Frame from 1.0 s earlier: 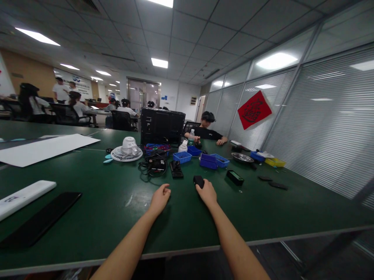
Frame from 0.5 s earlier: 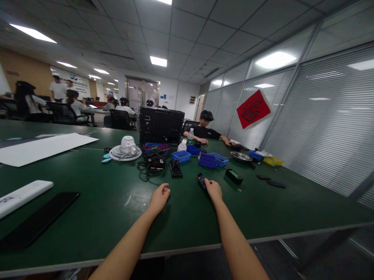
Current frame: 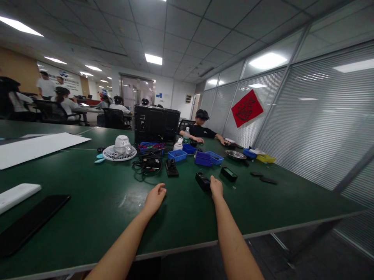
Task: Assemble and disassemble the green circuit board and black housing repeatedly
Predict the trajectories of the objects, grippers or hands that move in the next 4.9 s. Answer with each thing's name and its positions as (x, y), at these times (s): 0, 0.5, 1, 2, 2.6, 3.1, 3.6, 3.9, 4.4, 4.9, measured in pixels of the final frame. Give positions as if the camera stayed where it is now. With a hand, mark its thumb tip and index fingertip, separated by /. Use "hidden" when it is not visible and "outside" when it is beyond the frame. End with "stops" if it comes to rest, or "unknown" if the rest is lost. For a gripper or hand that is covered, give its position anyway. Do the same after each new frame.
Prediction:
black plastic housing: (203, 181) (203, 181) (203, 180) (194, 178) (192, 181) (192, 181) (191, 184) stops
left hand: (165, 190)/(165, 186) (166, 190)/(166, 186) (165, 190)/(166, 186) (166, 190)/(166, 186) (166, 190)/(166, 187) (185, 193)/(186, 186) (190, 192)/(192, 190) (189, 194)/(191, 192) (190, 198)/(192, 193) (190, 196)/(191, 189)
right hand: (212, 176)/(209, 181) (211, 175)/(209, 182) (202, 180)/(208, 182) (195, 182)/(191, 179) (207, 176)/(205, 176) (205, 178)/(206, 182) (202, 181)/(207, 181) (203, 184)/(206, 179) (204, 180)/(207, 185) (202, 178)/(205, 177)

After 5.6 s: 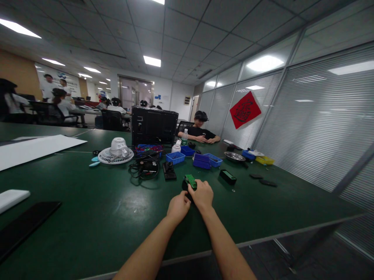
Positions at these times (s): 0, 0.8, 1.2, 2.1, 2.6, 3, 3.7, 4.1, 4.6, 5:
black plastic housing: (185, 186) (186, 187) (186, 187) (179, 187) (158, 195) (121, 193) (115, 191) (130, 191) (156, 191) (174, 189)
green circuit board: (190, 181) (189, 184) (188, 185) (179, 186) (157, 193) (120, 191) (115, 188) (130, 189) (156, 189) (174, 186)
left hand: (188, 202)/(189, 195) (188, 202)/(189, 198) (188, 201)/(189, 197) (179, 195)/(175, 184) (152, 205)/(149, 192) (119, 200)/(112, 189) (120, 197)/(108, 196) (133, 199)/(124, 198) (159, 199)/(151, 197) (173, 199)/(170, 189)
right hand: (191, 185)/(195, 182) (190, 187)/(193, 186) (189, 188)/(192, 186) (186, 187)/(185, 193) stops

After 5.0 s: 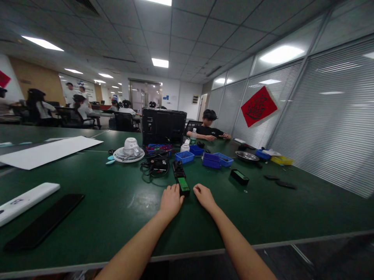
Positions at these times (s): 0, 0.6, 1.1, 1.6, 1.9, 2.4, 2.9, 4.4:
black plastic housing: (183, 187) (190, 182) (208, 183) (210, 182) (211, 184) (217, 182) (220, 172) (196, 185)
green circuit board: (183, 184) (192, 181) hidden hidden hidden hidden (213, 183) (212, 182)
left hand: (183, 197)/(180, 187) (182, 195)/(183, 190) (178, 193)/(179, 189) stops
right hand: (195, 188)/(194, 191) (192, 186)/(194, 179) (211, 182)/(213, 184) (209, 184)/(214, 179) (216, 181)/(216, 184) (214, 185)/(223, 188) (217, 177)/(225, 171) (211, 185)/(214, 185)

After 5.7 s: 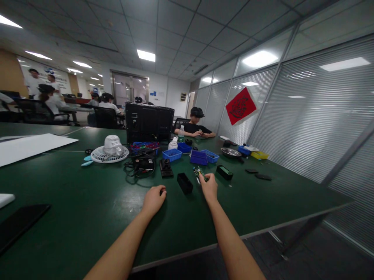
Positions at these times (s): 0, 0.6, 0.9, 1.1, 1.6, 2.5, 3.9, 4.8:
black plastic housing: (185, 184) (185, 184) (185, 184) (185, 184) (183, 181) (168, 186) (109, 188) (106, 188)
green circuit board: (198, 174) (185, 175) (185, 175) (185, 176) (184, 180) (168, 185) (107, 186) (105, 187)
left hand: (165, 192)/(166, 189) (166, 191)/(167, 189) (165, 191)/(167, 189) (165, 192)/(167, 189) (165, 192)/(167, 189) (166, 189)/(165, 179) (111, 192)/(100, 180) (108, 194)/(97, 183)
right hand: (201, 175)/(204, 176) (185, 178)/(190, 177) (184, 178)/(190, 177) (184, 179)/(190, 178) (183, 182)/(186, 179) (174, 182)/(170, 183) (171, 188)/(169, 188) (171, 188)/(169, 188)

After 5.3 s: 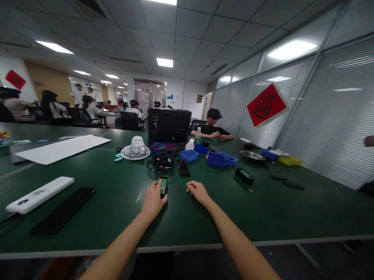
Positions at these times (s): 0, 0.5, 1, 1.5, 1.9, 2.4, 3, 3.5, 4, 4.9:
black plastic housing: (163, 186) (185, 189) (186, 186) (206, 181) (211, 182) (210, 182) (216, 181) (214, 173) (192, 180) (189, 182)
green circuit board: (163, 185) (185, 187) (187, 185) (208, 179) hidden hidden hidden hidden (216, 183) (206, 181)
left hand: (165, 194)/(161, 180) (188, 199)/(181, 182) (181, 198)/(181, 181) (181, 198)/(181, 182) stops
right hand: (189, 187)/(186, 186) (189, 186)/(186, 187) (185, 191)/(189, 177) (206, 182)/(213, 177) (212, 180)/(217, 179) (212, 180)/(214, 180) (213, 183)/(222, 185) (212, 178)/(218, 169) (190, 190)/(189, 183) (203, 185)/(209, 178)

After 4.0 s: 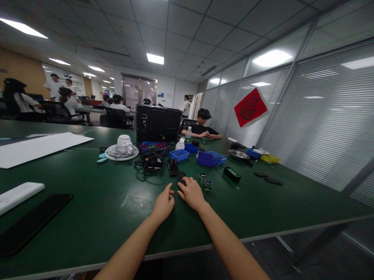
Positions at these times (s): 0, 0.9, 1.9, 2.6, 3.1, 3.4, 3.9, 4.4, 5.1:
black plastic housing: (182, 180) (179, 182) (179, 182) (179, 182) (179, 182) (179, 181) (167, 187) (163, 186) (152, 188)
green circuit board: (206, 182) (196, 180) (192, 174) (182, 179) (181, 179) (179, 181) (167, 185) (164, 186) (152, 187)
left hand: (171, 198)/(172, 184) (171, 198)/(172, 184) (178, 203)/(182, 186) (177, 201)/(179, 186) (177, 201)/(179, 186) (177, 200)/(179, 186) (170, 188)/(165, 179) (165, 193)/(162, 180) (154, 195)/(148, 181)
right hand: (180, 191)/(178, 183) (192, 185)/(199, 177) (193, 176)/(193, 172) (181, 184)/(183, 176) (179, 185)/(182, 177) (179, 186)/(180, 181) (174, 188)/(169, 185) (175, 187)/(168, 185) (174, 185)/(171, 190)

